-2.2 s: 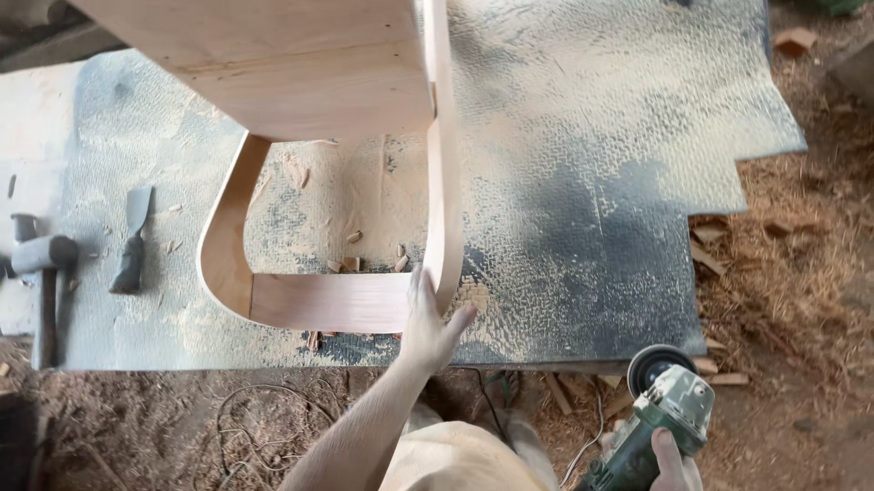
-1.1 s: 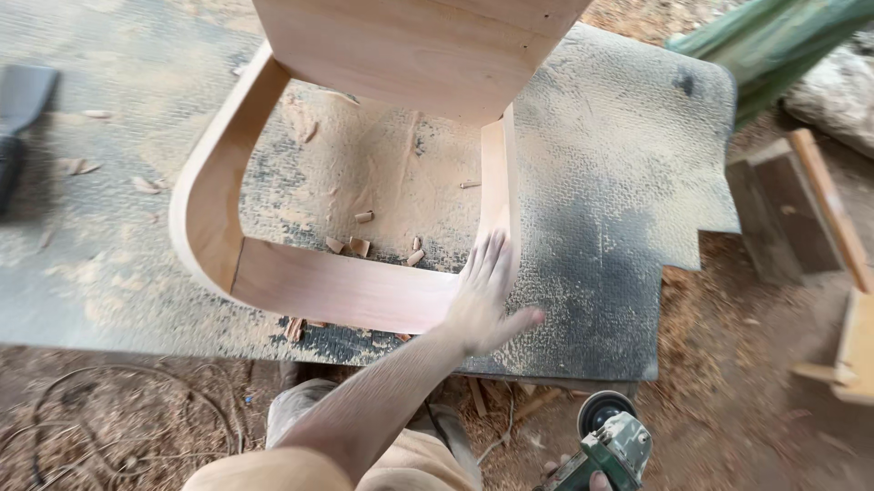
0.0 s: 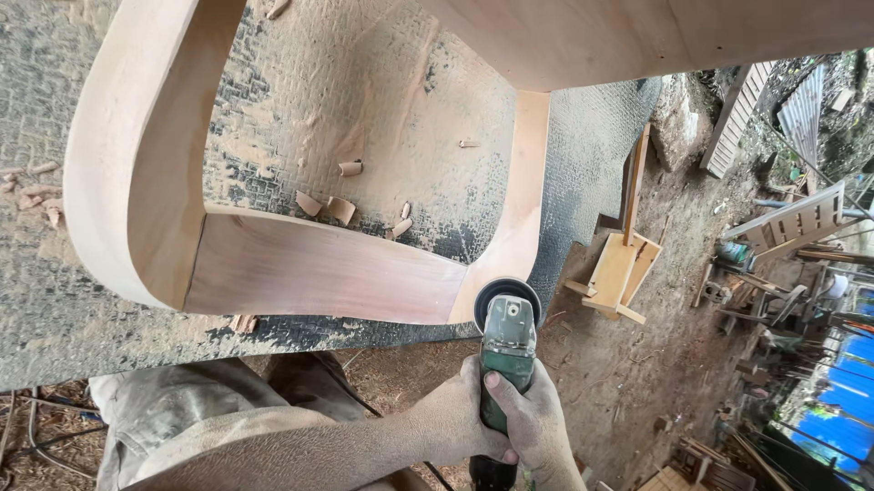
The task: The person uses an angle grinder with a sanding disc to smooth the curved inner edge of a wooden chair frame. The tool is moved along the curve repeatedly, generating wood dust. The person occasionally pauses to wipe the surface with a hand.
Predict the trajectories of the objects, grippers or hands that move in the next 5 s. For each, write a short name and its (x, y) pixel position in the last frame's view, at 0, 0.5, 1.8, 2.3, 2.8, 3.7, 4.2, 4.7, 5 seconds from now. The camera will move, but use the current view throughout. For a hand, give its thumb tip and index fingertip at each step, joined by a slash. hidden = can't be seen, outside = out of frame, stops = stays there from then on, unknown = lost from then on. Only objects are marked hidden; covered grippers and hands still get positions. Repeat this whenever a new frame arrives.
green angle grinder with sanding disc: (505, 366) (508, 342) (483, 400) (508, 338) (524, 314) (486, 489) (469, 490) (456, 476) (440, 481)
left hand: (511, 460)/(482, 359) (520, 422)/(492, 330) outside/(466, 398) (522, 416)/(526, 343) (530, 393)/(545, 330) (585, 296)/(555, 212) (497, 382)/(501, 296) (273, 345)/(316, 283) (103, 363)/(188, 254)
right hand: (491, 373)/(496, 356) (491, 339)/(495, 325) (471, 415)/(479, 396) (490, 338)/(488, 333) (511, 314)/(515, 312) (481, 486)/(482, 464) outside/(461, 475) (455, 481)/(446, 451) outside/(438, 456)

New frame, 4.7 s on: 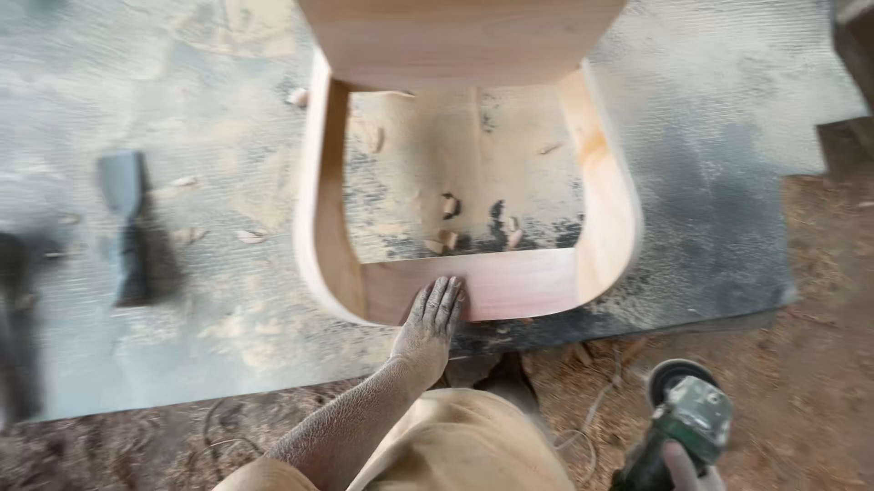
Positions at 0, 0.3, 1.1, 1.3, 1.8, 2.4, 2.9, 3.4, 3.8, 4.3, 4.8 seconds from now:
green angle grinder with sanding disc: (679, 436) (645, 434) (540, 452) (529, 459) (482, 420) (436, 374) (446, 362) (437, 340) (390, 351) (303, 338) (401, 344)
left hand: (447, 338)/(456, 291) (363, 353)/(377, 293) (329, 387)/(354, 331) (303, 336)/(339, 284) (317, 381)/(349, 332) (420, 458)/(407, 366) (459, 438)/(437, 350) (459, 401)/(434, 330) (424, 406)/(367, 363) (334, 413)/(266, 358) (413, 401)/(385, 349)
right hand: (670, 437)/(664, 418) (645, 441)/(642, 416) (550, 468)/(529, 450) (536, 471)/(513, 454) (494, 420)/(470, 420) (427, 376)/(426, 369) (433, 371)/(441, 360) (426, 342)/(434, 337) (405, 339)/(373, 346) (328, 330)/(288, 336) (388, 350)/(394, 332)

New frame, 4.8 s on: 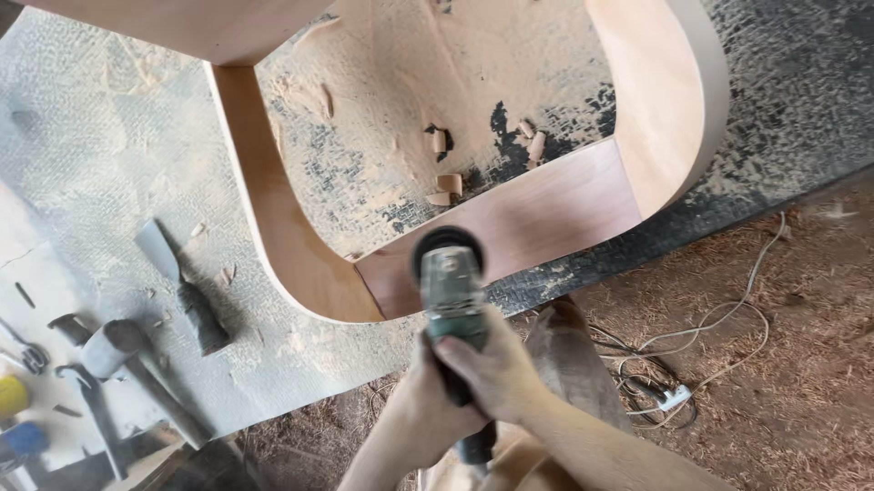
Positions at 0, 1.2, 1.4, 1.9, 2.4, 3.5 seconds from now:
green angle grinder with sanding disc: (456, 330) (320, 368) (342, 367) (507, 314) (365, 359) (475, 308)
left hand: (481, 408)/(442, 337) (373, 434)/(295, 368) (397, 426)/(334, 360) (522, 384)/(488, 310) (394, 440)/(318, 369) (492, 376)/(450, 313)
right hand: (438, 345)/(446, 313) (316, 380)/(299, 360) (332, 394)/(333, 347) (487, 325)/(499, 306) (362, 364)/(344, 363) (463, 323)/(469, 295)

